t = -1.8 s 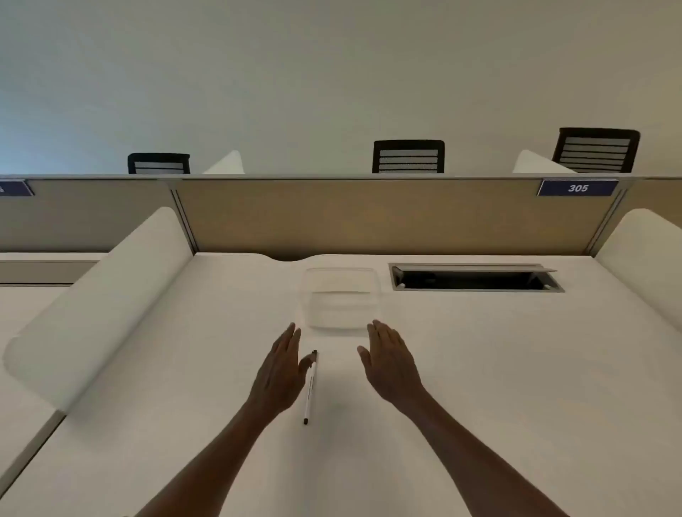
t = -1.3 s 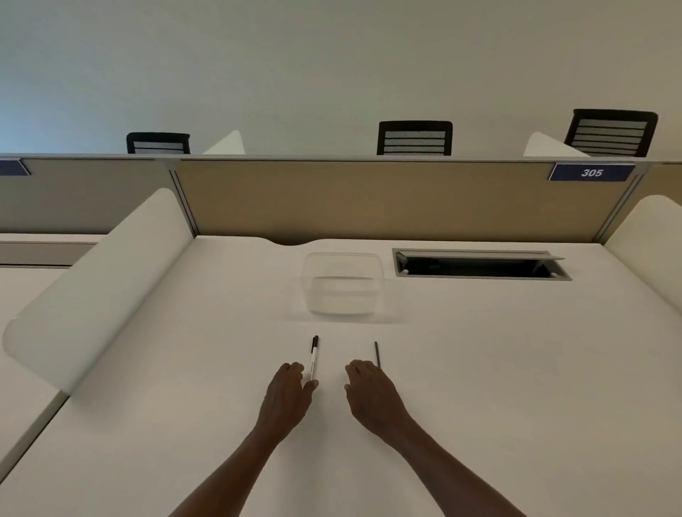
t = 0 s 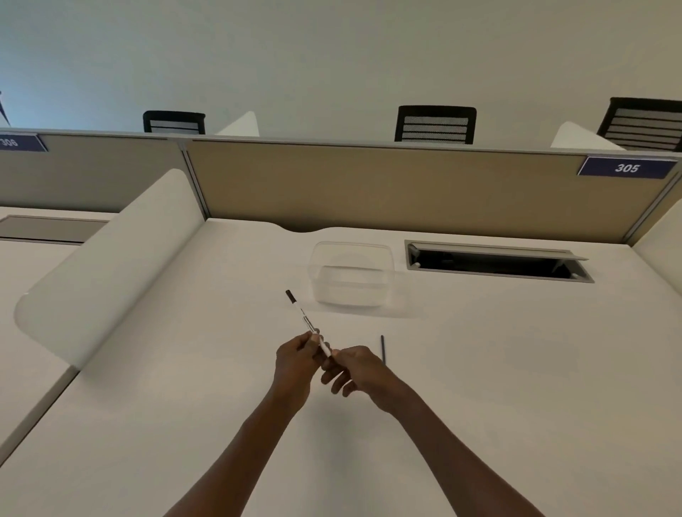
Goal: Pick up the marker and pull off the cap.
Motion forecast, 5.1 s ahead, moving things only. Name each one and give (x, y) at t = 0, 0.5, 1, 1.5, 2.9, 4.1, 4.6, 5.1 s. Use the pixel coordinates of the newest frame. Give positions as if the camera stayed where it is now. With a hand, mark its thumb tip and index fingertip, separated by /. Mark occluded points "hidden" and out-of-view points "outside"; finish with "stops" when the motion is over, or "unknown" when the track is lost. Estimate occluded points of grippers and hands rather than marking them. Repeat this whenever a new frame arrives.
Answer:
white marker with black cap: (310, 324) (314, 312) (304, 300) (306, 288) (297, 304) (292, 289) (291, 292) (288, 287)
left hand: (316, 339)/(326, 351) (324, 327)/(334, 325) (328, 312)/(333, 308) (322, 298)/(332, 294) (325, 298)/(328, 298) (313, 292)/(326, 295) (316, 294)/(321, 294) (310, 293)/(321, 294)
right hand: (333, 349)/(324, 371) (334, 342)/(319, 356) (351, 327)/(342, 338) (339, 306)/(327, 324) (348, 307)/(343, 311) (332, 293)/(321, 317) (346, 308)/(338, 318) (327, 296)/(319, 319)

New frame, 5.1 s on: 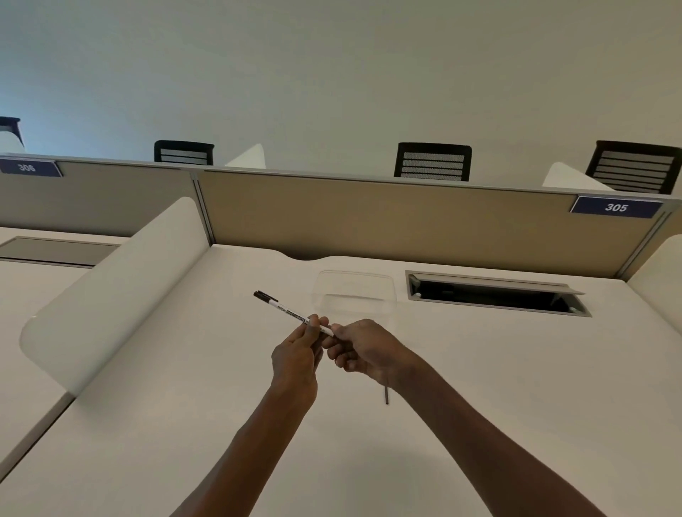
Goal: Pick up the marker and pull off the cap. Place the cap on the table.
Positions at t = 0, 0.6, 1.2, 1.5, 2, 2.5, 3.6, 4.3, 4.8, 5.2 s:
white marker with black cap: (295, 316) (297, 321) (292, 311) (297, 311) (285, 312) (291, 321) (296, 339) (292, 345) stops
left hand: (317, 322)/(327, 323) (319, 323)/(323, 323) (313, 316)/(318, 316) (318, 315)/(322, 315) (308, 313)/(315, 313) (312, 319)/(319, 324) (323, 336)/(332, 326) (318, 338)/(328, 334) stops
right hand: (333, 326)/(325, 349) (332, 336)/(342, 352) (328, 329)/(334, 346) (340, 333)/(334, 331) (322, 319)/(322, 338) (325, 323)/(326, 337) (336, 316)/(344, 336) (342, 314)/(345, 336) (346, 316)/(347, 329) (349, 322)/(352, 338)

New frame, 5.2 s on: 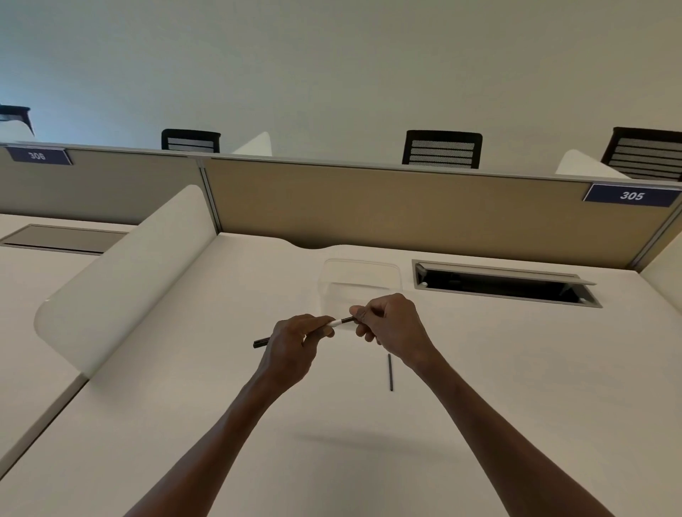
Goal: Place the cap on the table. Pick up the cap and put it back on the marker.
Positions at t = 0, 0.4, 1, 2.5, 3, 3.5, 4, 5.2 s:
white marker with black cap: (298, 333) (302, 339) (300, 341) (287, 348) (286, 352) (286, 353) (291, 341) (334, 324)
short black marker end plug: (348, 319) (350, 321) (347, 324) (369, 356) (363, 368) (361, 367) hidden hidden
left hand: (325, 325)/(335, 323) (328, 329)/(336, 330) (326, 332)/(334, 333) (303, 341)/(309, 333) (303, 346)/(307, 340) (301, 348)/(308, 341) (306, 336)/(315, 329) (337, 327)/(351, 315)
right hand: (354, 308)/(357, 325) (352, 321)/(352, 315) (355, 325)/(353, 321) (372, 368)/(371, 367) (364, 379)/(366, 381) (361, 382)/(369, 385) (356, 355)/(357, 367) (334, 331)/(336, 328)

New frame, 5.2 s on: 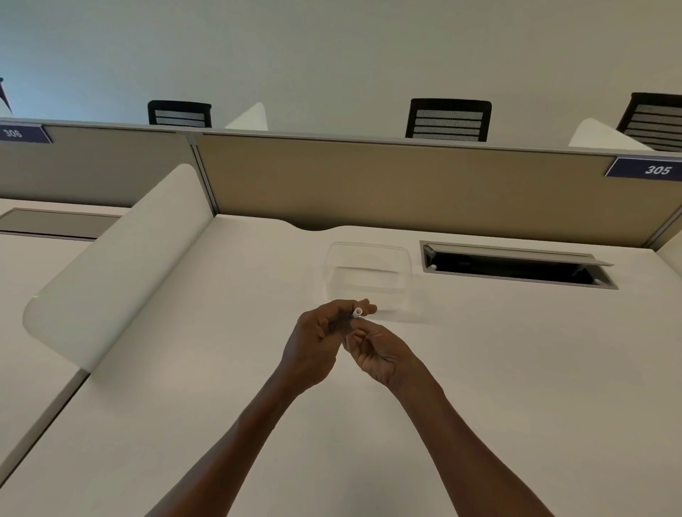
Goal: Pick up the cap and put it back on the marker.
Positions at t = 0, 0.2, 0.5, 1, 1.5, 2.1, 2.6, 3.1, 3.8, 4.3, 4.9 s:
white marker with black cap: (345, 319) (348, 314) (361, 322) (357, 329) (331, 342) (324, 349) stops
left hand: (350, 323)/(365, 311) (344, 319)/(354, 295) (303, 345)/(294, 319) (293, 367)/(277, 342) stops
right hand: (345, 325)/(347, 322) (346, 321)/(342, 320) (371, 322)/(370, 324) (368, 315)/(375, 302) (330, 339)/(325, 318) (330, 355)/(317, 340) (336, 357)/(317, 342) stops

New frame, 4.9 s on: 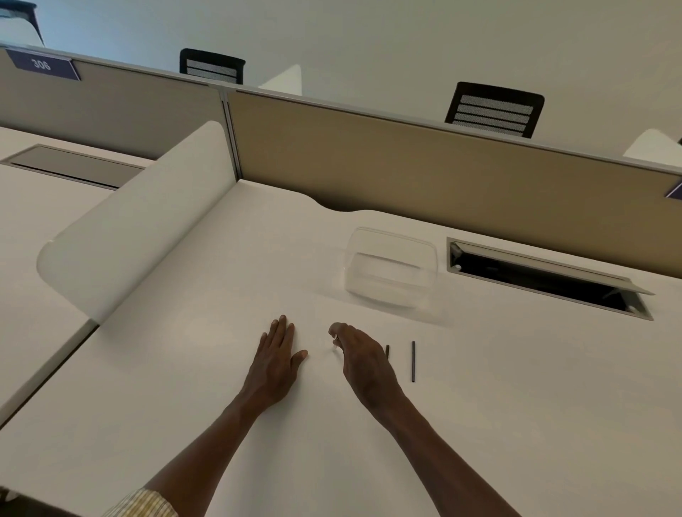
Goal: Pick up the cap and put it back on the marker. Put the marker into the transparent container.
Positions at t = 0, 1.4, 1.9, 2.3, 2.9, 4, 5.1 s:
white marker with black cap: (336, 339) (339, 317) (340, 301) (350, 301) (347, 309) (325, 295) (324, 293)
thin dark ink refill: hidden (325, 336) (329, 328) (347, 345) (347, 345) (349, 338) (368, 286)
left hand: (301, 349)/(287, 321) (301, 348)/(285, 321) (302, 349)/(286, 321) (302, 349)/(286, 323) (325, 312)/(326, 320) (319, 308)/(328, 308) (320, 302)/(331, 303)
right hand: (349, 349)/(331, 331) (346, 313)/(342, 298) (347, 298)/(344, 283) (357, 295)/(359, 269) (358, 294)/(360, 277) (368, 330)/(360, 326) (376, 288)/(374, 293)

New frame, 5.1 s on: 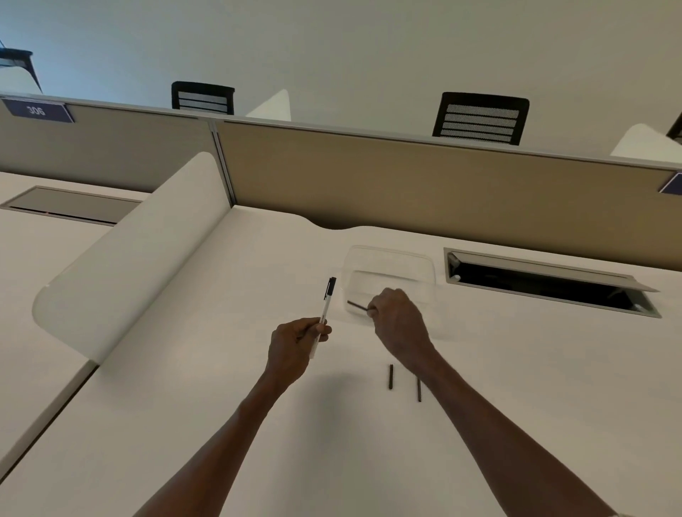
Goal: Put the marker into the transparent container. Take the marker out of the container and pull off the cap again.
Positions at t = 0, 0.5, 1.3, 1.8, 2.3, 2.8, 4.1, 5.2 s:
white marker with black cap: (322, 318) (327, 307) (332, 297) (337, 308) (336, 322) (334, 326) (316, 327) (335, 331)
thin dark ink refill: (364, 308) (386, 275) (382, 281) (388, 271) (390, 280) stops
thin dark blue ink refill: (419, 386) (419, 386) (419, 386) (419, 386) (419, 386) (424, 383) (383, 365) (388, 363)
left hand: (318, 327)/(329, 328) (325, 318)/(332, 315) (330, 307)/(338, 303) (340, 319)/(345, 314) (338, 341)/(343, 329) (339, 344)/(341, 331) (333, 335)/(336, 331) (348, 336)/(356, 338)
right hand: (374, 308)/(373, 314) (398, 275)/(395, 281) (399, 270)/(392, 278) (410, 278)/(406, 280) (425, 348)/(428, 354) (424, 373)/(431, 373) (382, 363)/(379, 366) (374, 353)/(370, 351)

